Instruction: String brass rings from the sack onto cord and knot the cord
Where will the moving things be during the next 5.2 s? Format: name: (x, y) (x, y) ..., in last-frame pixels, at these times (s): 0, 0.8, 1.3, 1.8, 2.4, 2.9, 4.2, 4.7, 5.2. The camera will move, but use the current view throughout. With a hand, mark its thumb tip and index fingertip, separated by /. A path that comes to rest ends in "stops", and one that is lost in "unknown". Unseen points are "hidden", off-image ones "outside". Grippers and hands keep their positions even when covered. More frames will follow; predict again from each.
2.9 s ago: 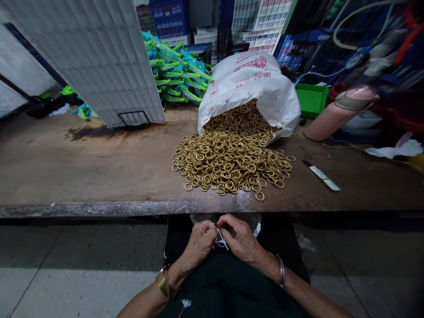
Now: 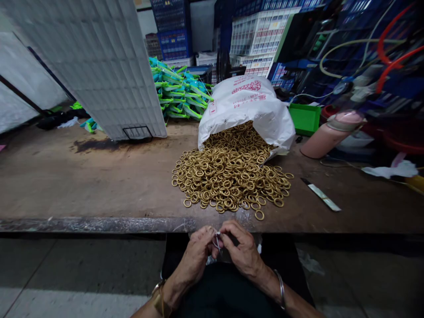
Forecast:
left hand: (214, 229)/(219, 239) (212, 233)/(210, 241) (213, 238)/(212, 248) (212, 242)/(217, 247) (215, 241)/(218, 245) (212, 245)/(216, 250) (214, 243)/(211, 250) (214, 243)/(211, 252) (210, 242)/(211, 251)
right hand: (223, 232)/(221, 238) (223, 234)/(219, 234) (220, 236)/(216, 238) (223, 239)/(216, 242) (222, 239)/(217, 245) (223, 248)/(221, 254) (223, 244)/(220, 251) (220, 247)/(220, 256) (219, 246)/(214, 249)

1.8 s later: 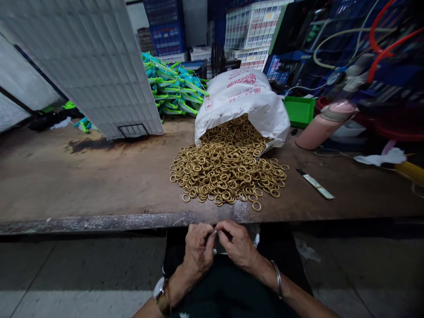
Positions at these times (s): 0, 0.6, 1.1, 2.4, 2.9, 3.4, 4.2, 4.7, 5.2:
right hand: (221, 231)/(215, 234) (221, 230)/(216, 236) (222, 239)/(220, 245) (222, 235)/(219, 242) (219, 238)/(219, 246) (218, 237)/(213, 240) (218, 237)/(215, 245) (220, 236)/(218, 245) (219, 239)/(216, 246)

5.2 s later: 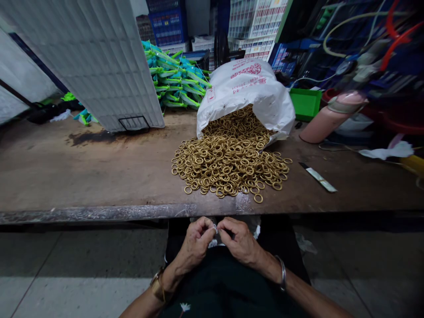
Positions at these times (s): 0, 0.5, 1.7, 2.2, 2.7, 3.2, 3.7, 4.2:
white cord: (215, 229) (214, 224) (213, 220) (214, 226) (215, 232) (217, 237) (219, 248) hidden
left hand: (216, 229)/(213, 234) (213, 224)/(211, 230) (210, 219)/(212, 222) (213, 225)/(212, 231) (215, 229)/(211, 232) (216, 234)/(213, 239) (222, 234)/(211, 240) unknown
right hand: (221, 229)/(218, 235) (220, 223)/(217, 231) (220, 219)/(215, 224) (219, 226)/(216, 231) (220, 229)/(217, 235) (222, 230)/(216, 234) (224, 245)/(221, 238) (228, 246)/(224, 238)

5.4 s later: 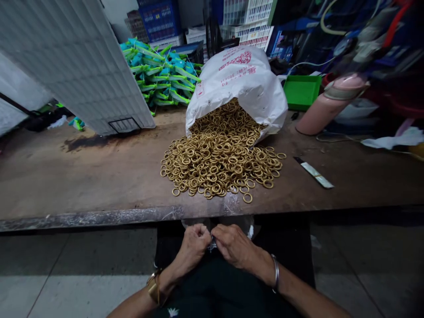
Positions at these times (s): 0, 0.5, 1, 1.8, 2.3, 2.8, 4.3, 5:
white cord: (212, 244) (213, 240) (210, 240) (210, 237) (208, 235) (212, 232) (207, 227) (205, 229)
right hand: (219, 240)/(214, 243) (219, 233)/(215, 240) (215, 238)/(207, 239) (214, 235)/(215, 232) (212, 233)/(208, 232) (214, 221)/(214, 227) (211, 231)/(210, 236) (208, 232)/(207, 232)

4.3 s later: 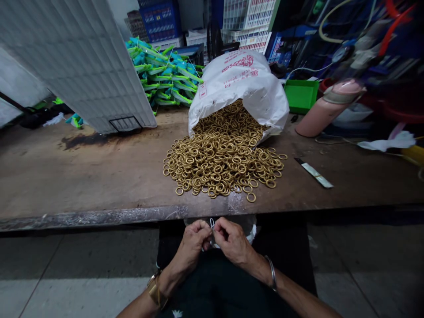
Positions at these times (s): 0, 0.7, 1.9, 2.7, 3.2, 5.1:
white cord: (212, 226) (210, 228) (214, 229) (212, 229) (216, 230) (314, 204)
knife with pale wrapped handle: (315, 173) (315, 173) (315, 173) (315, 173) (315, 173) (331, 168)
left hand: (213, 229)/(209, 234) (210, 229)/(205, 234) (211, 225)/(206, 235) (204, 221)/(201, 230) (205, 225)/(203, 232) unknown
right hand: (216, 230)/(215, 235) (213, 231)/(212, 231) (212, 229)/(213, 231) (218, 223)/(219, 228) (225, 220)/(223, 225) (333, 181)/(333, 175)

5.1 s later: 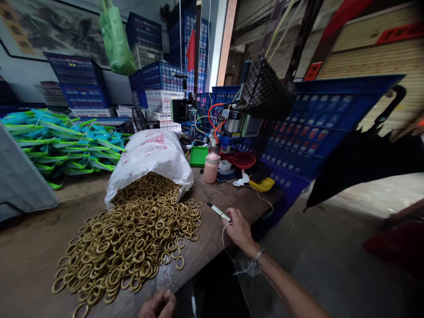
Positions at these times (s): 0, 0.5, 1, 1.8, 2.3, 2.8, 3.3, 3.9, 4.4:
white cord: (224, 245) (223, 253) (176, 302) (155, 312) (161, 305) (167, 299) outside outside outside
knife with pale wrapped handle: (219, 212) (219, 211) (184, 250) (138, 317) outside outside outside outside outside
right hand: (226, 219)/(225, 214) (226, 217)/(225, 217) (190, 258)/(193, 261) (161, 309)/(157, 309) (161, 310)/(159, 313) (172, 295)/(169, 302) outside outside outside

